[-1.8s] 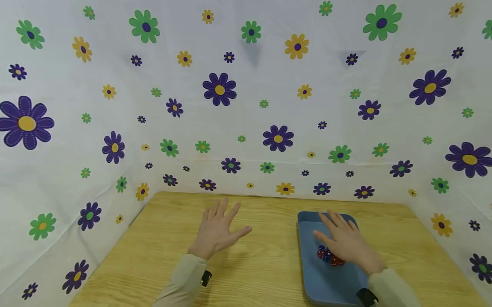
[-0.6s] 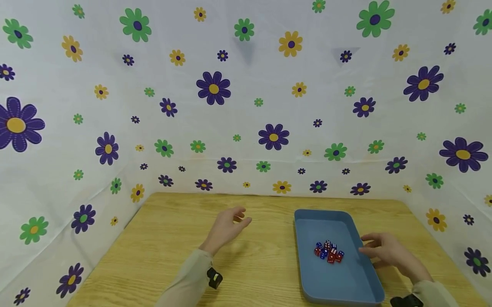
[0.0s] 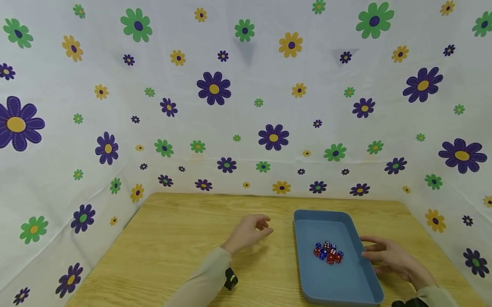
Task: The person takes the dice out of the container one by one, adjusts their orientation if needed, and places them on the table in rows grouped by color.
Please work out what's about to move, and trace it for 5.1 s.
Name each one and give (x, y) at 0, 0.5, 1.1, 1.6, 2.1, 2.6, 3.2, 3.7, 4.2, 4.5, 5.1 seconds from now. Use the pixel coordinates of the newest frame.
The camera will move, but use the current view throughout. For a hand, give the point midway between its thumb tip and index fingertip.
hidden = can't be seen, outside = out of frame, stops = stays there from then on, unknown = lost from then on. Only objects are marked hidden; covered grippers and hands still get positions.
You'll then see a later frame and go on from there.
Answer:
red die: (317, 252) (317, 252) (317, 252) (317, 252) (317, 251) (310, 243) (271, 234) (244, 227) stops
left hand: (263, 220) (289, 228) (303, 242) (305, 247) (305, 247) (298, 240) (263, 231) (238, 224) stops

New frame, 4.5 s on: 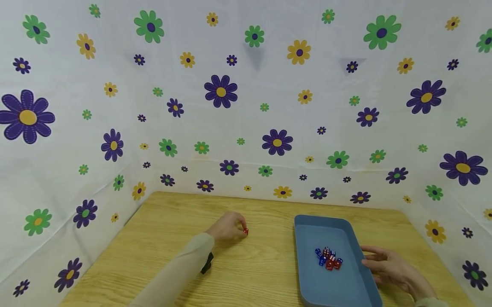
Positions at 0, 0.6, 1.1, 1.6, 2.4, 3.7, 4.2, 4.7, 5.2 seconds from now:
red die: (326, 252) (326, 252) (326, 252) (326, 252) (326, 252) (326, 252) (328, 250) (325, 248) (304, 234)
left hand: (239, 229) (240, 229) (243, 224) (254, 215) (291, 219) (319, 241) (318, 243) (315, 238) (296, 225)

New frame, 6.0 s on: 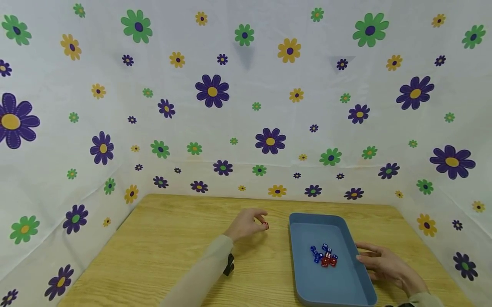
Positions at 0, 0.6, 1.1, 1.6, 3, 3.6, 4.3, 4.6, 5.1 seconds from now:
red die: (266, 224) (256, 227) (258, 231) (258, 231) hidden hidden (257, 233) stops
left hand: (259, 216) (251, 219) (251, 223) (252, 223) (258, 219) (284, 221) (306, 237) (311, 241) (317, 246)

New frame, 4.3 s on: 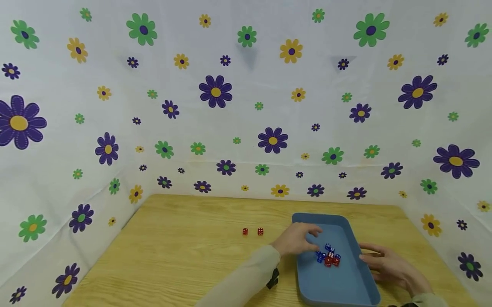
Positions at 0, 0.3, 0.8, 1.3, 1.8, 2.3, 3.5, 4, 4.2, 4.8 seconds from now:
red die: (328, 263) (328, 263) (328, 263) (328, 263) (330, 260) (318, 249) (257, 224) (236, 226) (233, 227) (232, 229)
left hand: (309, 235) (315, 239) (320, 244) (322, 250) (321, 249) (310, 238) (251, 216) (232, 218) (230, 219) (228, 221)

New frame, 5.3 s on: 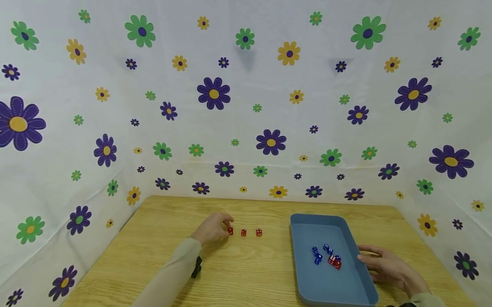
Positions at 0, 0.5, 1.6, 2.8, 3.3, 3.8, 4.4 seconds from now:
left hand: (225, 223) (238, 215) (293, 224) (321, 248) (323, 249) (323, 252) (319, 247)

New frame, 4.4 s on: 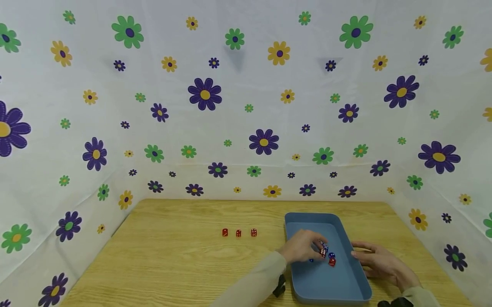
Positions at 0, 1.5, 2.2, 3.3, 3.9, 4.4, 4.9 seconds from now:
red die: (323, 252) (241, 229) (210, 230) (206, 232) stops
left hand: (313, 245) (236, 221) (207, 223) (204, 227) (230, 219) (257, 227) (270, 226)

